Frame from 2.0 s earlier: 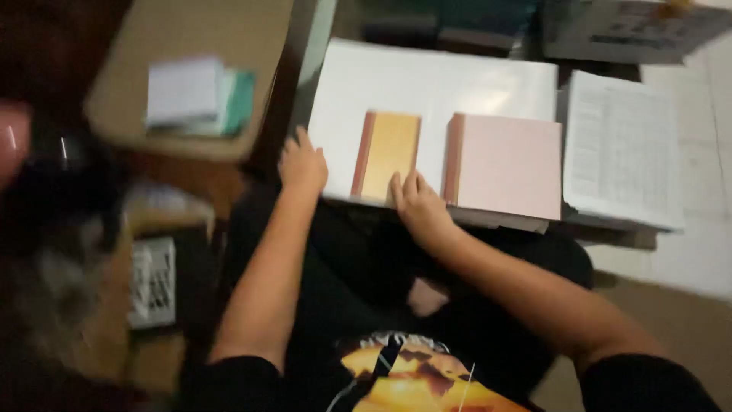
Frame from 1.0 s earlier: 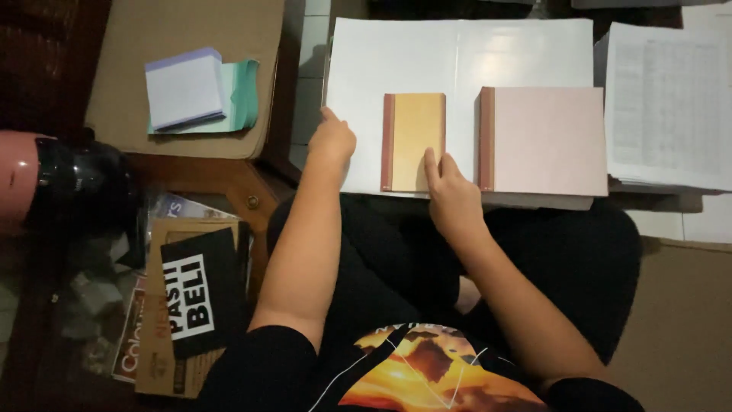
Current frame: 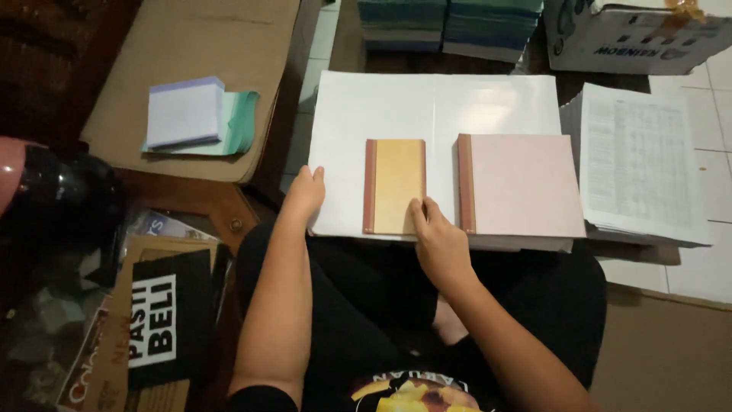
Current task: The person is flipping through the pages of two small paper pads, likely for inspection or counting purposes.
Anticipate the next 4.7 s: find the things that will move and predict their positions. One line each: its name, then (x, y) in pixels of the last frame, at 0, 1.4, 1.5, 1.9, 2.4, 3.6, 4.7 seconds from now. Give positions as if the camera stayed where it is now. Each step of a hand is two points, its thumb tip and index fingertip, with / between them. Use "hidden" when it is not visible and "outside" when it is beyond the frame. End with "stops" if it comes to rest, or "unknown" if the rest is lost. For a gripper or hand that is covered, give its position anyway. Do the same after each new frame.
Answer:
pink and yellow sheet: hidden hidden hidden hidden (518, 185) (520, 160) (423, 187)
left hand: (319, 167)/(309, 173) (387, 192)/(375, 156) (389, 190)/(375, 155) (392, 192)/(380, 159) (363, 165)/(365, 151) (350, 184)/(358, 169) (383, 203)/(372, 165)
right hand: (427, 229)/(416, 201) (404, 258)/(420, 200) (433, 230)/(442, 200) (523, 216)/(587, 206) (520, 213)/(606, 202) (547, 210)/(567, 191) (448, 224)/(469, 177)

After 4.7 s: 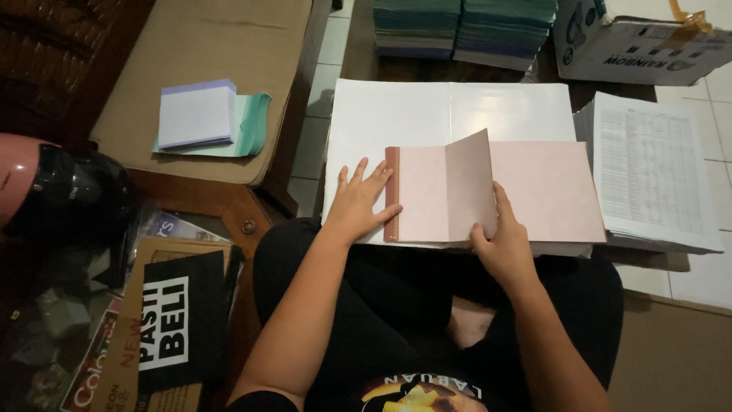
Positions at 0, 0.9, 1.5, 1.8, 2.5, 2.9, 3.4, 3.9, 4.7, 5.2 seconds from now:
stack of folded yellow sheets: hidden hidden hidden hidden hidden hidden (416, 221) (427, 197) (421, 191) (418, 184)
pink and yellow sheet: (444, 192) (419, 191) (416, 194) (414, 194) (415, 196) (419, 195) (415, 221) (427, 197) (421, 191) (418, 184)
left hand: (403, 209)/(390, 171) (399, 210)/(392, 171) (422, 208)/(420, 178) (419, 208)/(420, 177) (447, 169)/(451, 149) (425, 169)/(424, 152) (408, 191)/(395, 177) (362, 155)/(370, 157) (414, 195)/(401, 181) (404, 196)/(400, 191)
right hand: (472, 230)/(493, 184) (427, 247)/(433, 202) (442, 230)/(435, 209) (433, 176)/(434, 146) (441, 240)/(440, 203) (434, 237)/(441, 203) (447, 248)/(436, 217) (461, 229)/(460, 202) (442, 202)/(438, 184) (436, 206)/(433, 170)

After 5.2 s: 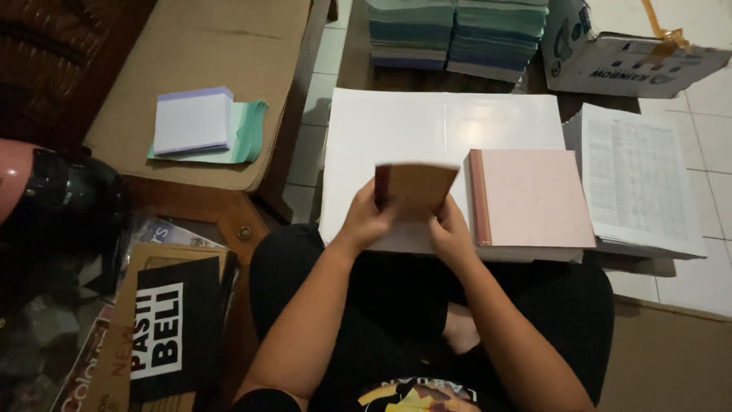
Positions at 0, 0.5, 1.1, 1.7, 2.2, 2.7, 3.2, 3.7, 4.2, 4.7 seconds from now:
stack of folded yellow sheets: (414, 190) (366, 191) stops
stack of pink sheets: (528, 198) (528, 198) (528, 198) (526, 196) (528, 194) (503, 196) (513, 201) stops
pink and yellow sheet: (414, 190) (366, 191) (369, 194) hidden hidden hidden hidden hidden hidden hidden
pink and yellow sheet: hidden hidden hidden hidden hidden hidden (507, 196) (506, 197) (488, 195) (478, 198)
left hand: (401, 201)/(398, 197) (345, 182)/(339, 174) (346, 183)/(343, 173) (495, 208)/(477, 192) (479, 212)/(465, 190) (464, 207)/(452, 182) (510, 235)/(511, 201) (510, 240)/(511, 205) (486, 206)/(481, 166) (490, 215)/(491, 186)
right hand: (432, 212)/(428, 176) (381, 206)/(387, 188) (384, 207)/(403, 185) (584, 208)/(577, 210) (578, 206)/(580, 200) (546, 207)/(551, 198) (553, 209)/(562, 203) (555, 218)/(565, 195) (514, 216)/(504, 208) (512, 222)/(502, 208)

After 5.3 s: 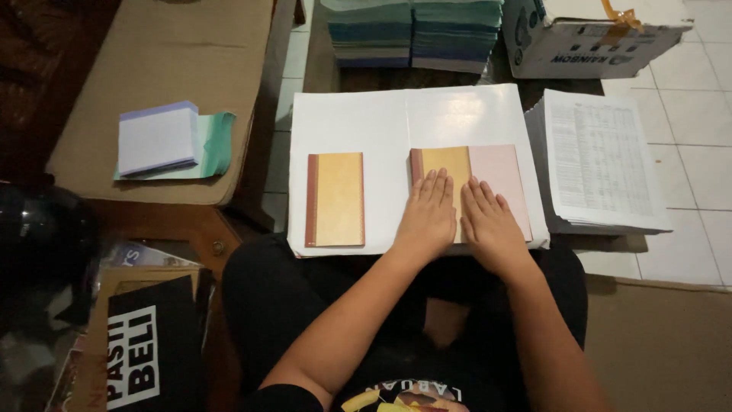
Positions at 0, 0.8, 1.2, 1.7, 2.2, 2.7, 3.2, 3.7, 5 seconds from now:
pink and yellow sheet: (441, 195) (443, 194) (443, 195) (442, 195) (445, 198) (445, 198) (446, 197) (444, 196) (410, 212)
left hand: (453, 210)/(450, 179) (454, 210)/(451, 180) (454, 209)/(451, 179) (454, 206)/(457, 177) (469, 169)/(472, 146) (462, 170)/(464, 145) (461, 169)/(464, 145) (462, 170)/(465, 144) (413, 245)/(426, 222)
right hand: (461, 220)/(463, 189) (460, 193)/(460, 165) (461, 205)/(464, 177) (463, 197)/(467, 171) (475, 226)/(472, 196) (481, 225)/(466, 186) (469, 191)/(463, 156) (477, 212)/(466, 178) (474, 185)/(474, 180)

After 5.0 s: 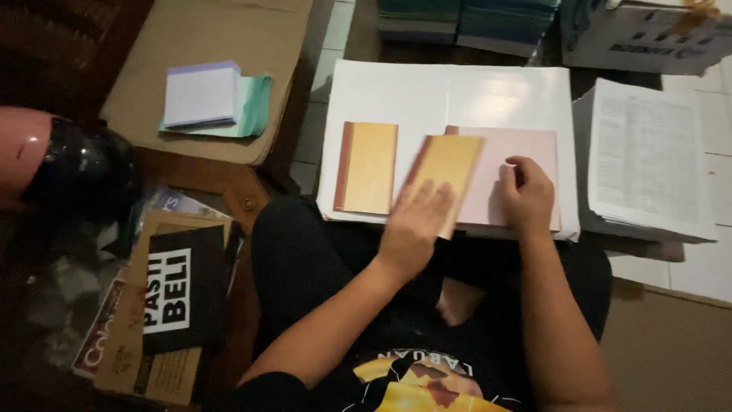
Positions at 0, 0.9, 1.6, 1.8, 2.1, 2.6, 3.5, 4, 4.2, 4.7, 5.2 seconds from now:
pink and yellow sheet: (439, 184) (368, 169) stops
pink and yellow sheet: hidden (502, 178) (502, 178) (502, 178) (502, 178) (502, 178) (503, 175) (510, 171) (502, 171) (505, 168) (482, 171)
left hand: (438, 217)/(454, 197) (375, 211)/(391, 178) (486, 197)/(498, 167) (494, 193)/(503, 164) (501, 195)/(507, 164) (510, 196)/(506, 162) (510, 193)/(505, 166) (513, 187)/(506, 166) (503, 167)/(512, 169) (517, 175)/(507, 175) (478, 167)/(468, 124)
right hand: (507, 167)/(507, 162) (507, 166)/(505, 165) (508, 171)/(506, 162) (514, 174)/(509, 162) (512, 173)/(508, 160) (543, 184)/(560, 179) (545, 188)/(563, 169) (532, 184)/(536, 167) (510, 195)/(520, 158) (503, 198)/(521, 161) (492, 190)/(504, 162)

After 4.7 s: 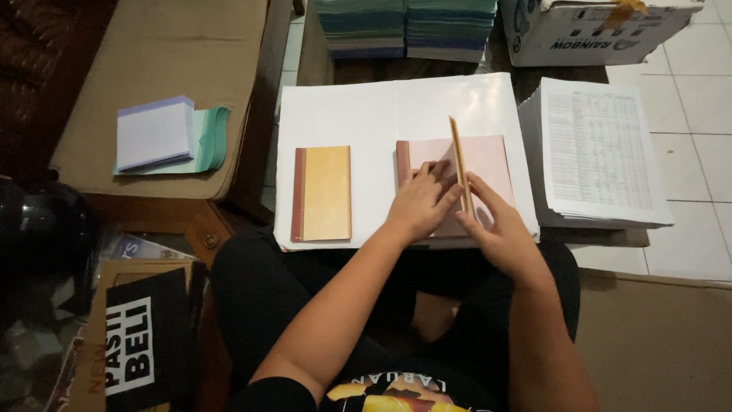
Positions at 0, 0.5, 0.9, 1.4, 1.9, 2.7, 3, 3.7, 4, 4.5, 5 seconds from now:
pink and yellow sheet: (454, 181) (434, 185) (429, 187) (428, 187) (429, 187) (431, 190) (433, 191) (433, 192) (433, 191) (429, 197) (324, 187)
left hand: (463, 188)/(460, 186) (427, 183)/(413, 140) (448, 190)/(438, 160) (443, 189)/(436, 159) (445, 190)/(437, 158) (456, 143)/(451, 122) (455, 151)/(458, 127) (454, 151)/(456, 130) (454, 163)/(461, 139) (463, 255)/(462, 202) (325, 232)/(334, 208)
right hand: (452, 213)/(467, 173) (448, 203)/(456, 173) (448, 209)/(454, 178) (450, 177)/(446, 145) (463, 216)/(456, 183) (469, 234)/(465, 198) (468, 193)/(465, 164) (460, 175)/(460, 148) (466, 170)/(464, 142) (473, 173)/(464, 142) (475, 172)/(467, 141)

